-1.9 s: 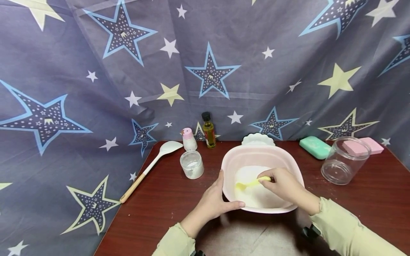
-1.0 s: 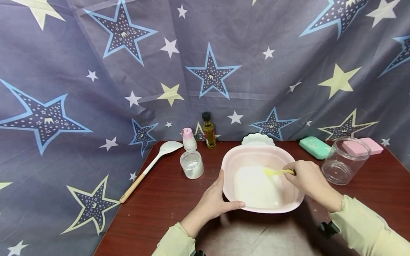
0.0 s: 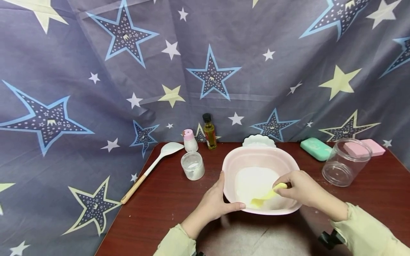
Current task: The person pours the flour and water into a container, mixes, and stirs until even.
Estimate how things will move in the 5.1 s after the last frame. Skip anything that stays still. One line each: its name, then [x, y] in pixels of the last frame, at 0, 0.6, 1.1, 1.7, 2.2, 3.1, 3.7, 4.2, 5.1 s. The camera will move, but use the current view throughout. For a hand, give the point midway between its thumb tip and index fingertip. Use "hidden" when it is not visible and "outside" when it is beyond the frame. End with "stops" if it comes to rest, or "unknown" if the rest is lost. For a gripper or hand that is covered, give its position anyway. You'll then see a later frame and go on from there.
small yellow silicone brush: [270, 195] [253, 177] [271, 169] [293, 176] [284, 193] [265, 175] [287, 173] [290, 191] [256, 186]
right hand: [269, 189] [256, 177] [272, 170] [292, 174] [282, 188] [266, 175] [288, 173] [287, 187] [257, 183]

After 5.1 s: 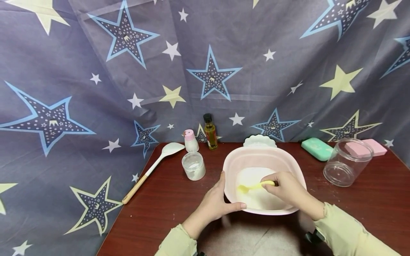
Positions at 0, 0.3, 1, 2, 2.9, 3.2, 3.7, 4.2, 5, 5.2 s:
small yellow silicone brush: [256, 186] [261, 178] [287, 182] [276, 195] [264, 175] [276, 173] [289, 179] [291, 190] [274, 194] [267, 193]
right hand: [257, 184] [262, 178] [287, 180] [275, 189] [266, 177] [277, 174] [290, 180] [289, 188] [273, 190] [265, 189]

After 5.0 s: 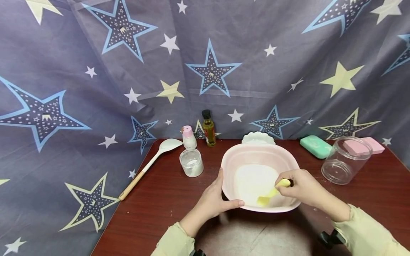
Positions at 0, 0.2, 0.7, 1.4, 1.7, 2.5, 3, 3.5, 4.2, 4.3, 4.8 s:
small yellow silicone brush: [274, 192] [267, 191] [255, 188] [255, 172] [269, 166] [287, 179] [275, 191] [254, 184] [272, 169] [275, 169] [289, 178]
right hand: [273, 188] [264, 187] [253, 183] [255, 168] [269, 163] [286, 177] [271, 185] [255, 181] [270, 168] [275, 168] [288, 175]

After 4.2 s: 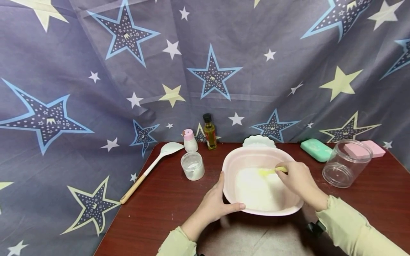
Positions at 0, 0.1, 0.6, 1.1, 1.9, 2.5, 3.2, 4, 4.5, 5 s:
small yellow silicone brush: [273, 171] [276, 172] [290, 180] [282, 192] [256, 188] [251, 179] [265, 167] [287, 176] [290, 189] [268, 198]
right hand: [271, 170] [276, 171] [289, 177] [279, 188] [255, 185] [252, 178] [265, 168] [287, 176] [288, 188] [268, 199]

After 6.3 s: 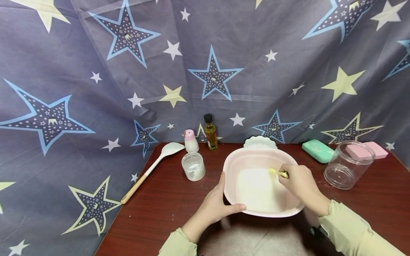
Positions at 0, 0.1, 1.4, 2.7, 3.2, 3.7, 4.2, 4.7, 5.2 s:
small yellow silicone brush: [279, 173] [280, 174] [275, 196] [275, 173] [287, 182] [284, 193] [265, 196] [261, 181] [270, 173]
right hand: [276, 176] [278, 177] [274, 195] [273, 176] [285, 185] [282, 194] [265, 196] [261, 184] [271, 177]

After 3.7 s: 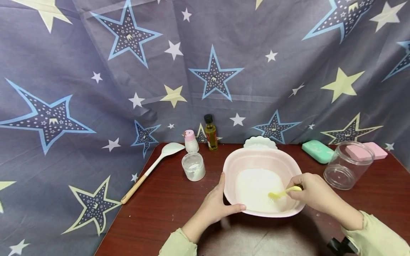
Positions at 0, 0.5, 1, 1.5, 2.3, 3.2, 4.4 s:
small yellow silicone brush: [284, 192] [265, 196] [262, 181] [271, 173] [289, 182] [275, 198] [269, 175]
right hand: [283, 193] [265, 196] [261, 183] [272, 177] [288, 185] [276, 199] [268, 176]

